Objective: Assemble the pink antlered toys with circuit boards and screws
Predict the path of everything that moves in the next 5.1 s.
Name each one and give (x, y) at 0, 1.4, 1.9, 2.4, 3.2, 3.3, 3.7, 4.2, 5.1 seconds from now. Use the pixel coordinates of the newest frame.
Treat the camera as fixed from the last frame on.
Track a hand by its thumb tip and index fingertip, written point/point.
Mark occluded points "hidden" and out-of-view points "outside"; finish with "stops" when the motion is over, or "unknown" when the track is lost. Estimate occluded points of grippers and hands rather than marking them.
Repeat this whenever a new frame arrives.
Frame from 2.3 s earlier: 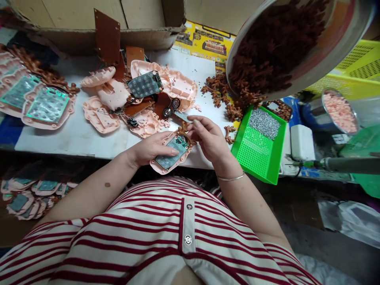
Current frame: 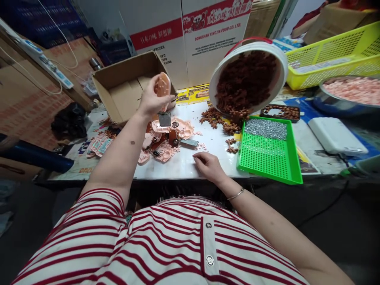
pink plastic toy shell: hidden (183, 149) (173, 142) (184, 136) (184, 156) (186, 156) (188, 158) (189, 163) (181, 169)
green and brown circuit board with wired speaker: hidden (203, 148) hidden hidden (206, 168) (208, 171) (207, 169) (204, 168) (198, 166)
right hand: (195, 158)/(191, 159) (204, 130)/(196, 130) (198, 154)/(192, 159) (194, 155)/(189, 158) (198, 152)/(195, 144) (199, 150)/(195, 143) (199, 148)/(194, 142) (193, 157)/(190, 150) (203, 180)/(191, 162)

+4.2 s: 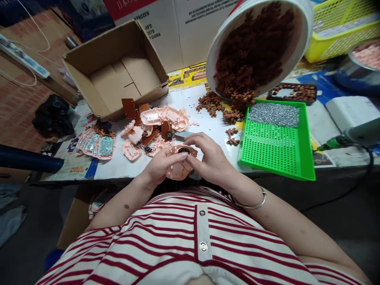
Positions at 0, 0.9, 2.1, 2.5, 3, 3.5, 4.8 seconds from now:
pink plastic toy shell: (180, 163) (173, 169) (181, 171) (179, 172) (181, 172) (184, 173) (187, 175)
green and brown circuit board with wired speaker: (196, 170) (190, 168) (192, 145) (197, 168) (199, 162) (197, 146) (200, 148)
left hand: (188, 153)/(190, 155) (182, 152)/(183, 151) (192, 157)/(188, 155) (177, 160)/(184, 154) (185, 159)/(187, 157) (192, 161)/(193, 156) (195, 166)/(194, 158)
right hand: (185, 155)/(181, 147) (195, 185)/(181, 163) (189, 149)/(190, 148) (207, 162)/(193, 170) (201, 163)/(192, 162) (194, 147)/(197, 148) (199, 149)/(198, 134)

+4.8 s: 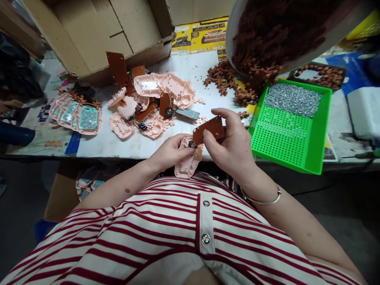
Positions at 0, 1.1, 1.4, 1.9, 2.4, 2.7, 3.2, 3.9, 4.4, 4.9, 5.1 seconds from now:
pink plastic toy shell: (188, 159) (188, 159) (190, 160) (192, 160) (189, 158) (188, 156) (187, 156) (188, 152) stops
green and brown circuit board with wired speaker: (208, 131) (210, 131) (210, 130) (209, 130) (201, 145) (191, 150) stops
left hand: (198, 150)/(197, 141) (197, 148)/(197, 139) (194, 148)/(195, 139) (197, 150)/(197, 140) (194, 147)/(197, 140) (190, 145)/(191, 134) (191, 145)/(191, 134) (193, 143)/(195, 135) stops
right hand: (208, 131)/(209, 113) (207, 131)/(214, 113) (207, 132)/(213, 112) (209, 133)/(212, 109) (206, 148)/(196, 133) (202, 155)/(189, 149) (201, 158)/(192, 152) (200, 158)/(188, 152) (197, 159)/(188, 150) stops

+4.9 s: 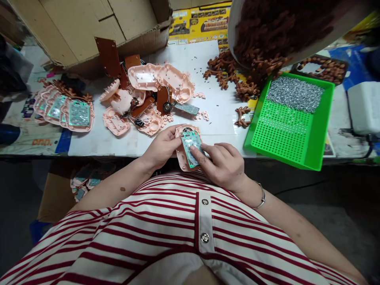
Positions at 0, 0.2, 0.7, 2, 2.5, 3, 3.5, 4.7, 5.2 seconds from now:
pink plastic toy shell: (189, 148) (189, 148) (188, 148) (186, 149) (193, 139) (199, 139) (197, 140) (202, 135) (233, 132)
green and brown circuit board with wired speaker: (192, 148) (193, 148) (191, 148) (188, 151) (194, 141) (201, 139) (198, 139) (202, 136) (233, 132)
left hand: (192, 138)/(196, 131) (191, 139)/(195, 131) (190, 140)/(193, 130) (192, 146)/(192, 131) (201, 140)/(202, 126) (212, 141)/(212, 123) (208, 138)/(208, 127) (211, 135)/(211, 128) (241, 132)/(241, 124)
right hand: (198, 156)/(190, 148) (196, 156)/(190, 147) (191, 159)/(188, 148) (181, 164)/(187, 134) (187, 154)/(197, 126) (192, 151)/(204, 125) (194, 150)/(200, 126) (245, 145)/(254, 111) unknown

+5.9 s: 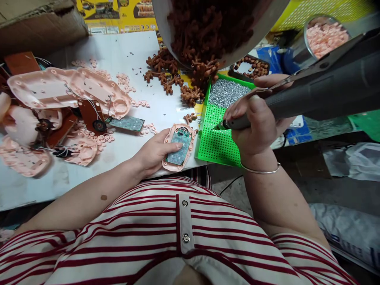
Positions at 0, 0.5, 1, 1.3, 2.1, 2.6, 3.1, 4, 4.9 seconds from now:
pink plastic toy shell: (178, 148) (178, 150) (178, 151) (177, 150) (176, 152) (176, 156) (172, 183) (179, 172) (169, 167)
green and brown circuit board with wired speaker: (179, 147) (179, 150) (178, 152) (178, 151) (178, 154) (176, 158) (169, 186) (180, 175) (170, 167)
gray electric screwdriver: (309, 97) hidden (254, 123) hidden hidden hidden hidden hidden hidden
left hand: (187, 147)/(185, 135) (186, 150)/(185, 137) (186, 149)/(185, 137) (187, 150)/(185, 138) (187, 151)/(185, 140) (185, 159)/(187, 142) (178, 190)/(194, 174) (179, 182)/(196, 162) (181, 168)/(181, 157)
right hand: (252, 103)/(246, 79) (282, 113)/(272, 103) (192, 115)/(190, 68) (214, 120)/(215, 45) unknown

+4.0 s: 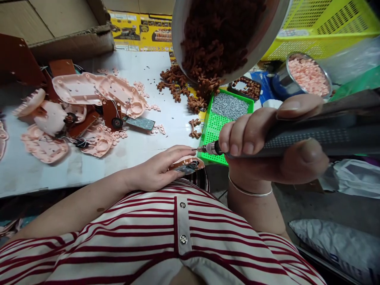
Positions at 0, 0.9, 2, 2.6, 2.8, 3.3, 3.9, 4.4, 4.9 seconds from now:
pink plastic toy shell: (186, 165) (176, 162) (176, 162) (179, 162) (178, 156) (186, 144) (182, 148) (181, 147) (180, 142)
green and brown circuit board with wired speaker: (187, 168) (177, 162) (177, 163) (179, 162) (179, 156) (188, 146) (183, 148) (182, 147) (180, 142)
gray electric screwdriver: (309, 135) (268, 133) (266, 128) (304, 153) (317, 120) (317, 110) (324, 103) (303, 92) (308, 106)
left hand: (186, 173)/(201, 157) (188, 162)/(186, 154) (187, 163)/(186, 155) (188, 163)/(188, 157) (188, 156)/(189, 146) (190, 154)/(193, 137) (191, 148)/(190, 135) (189, 145)/(188, 137) (189, 145)/(188, 135)
right hand: (303, 146)/(294, 130) (215, 140)/(224, 120) (198, 138)/(203, 123) (242, 164)/(242, 136) (272, 122)/(285, 105) (268, 111)/(273, 99) (262, 107)/(266, 98) (240, 105)/(242, 97) (256, 106)/(263, 96)

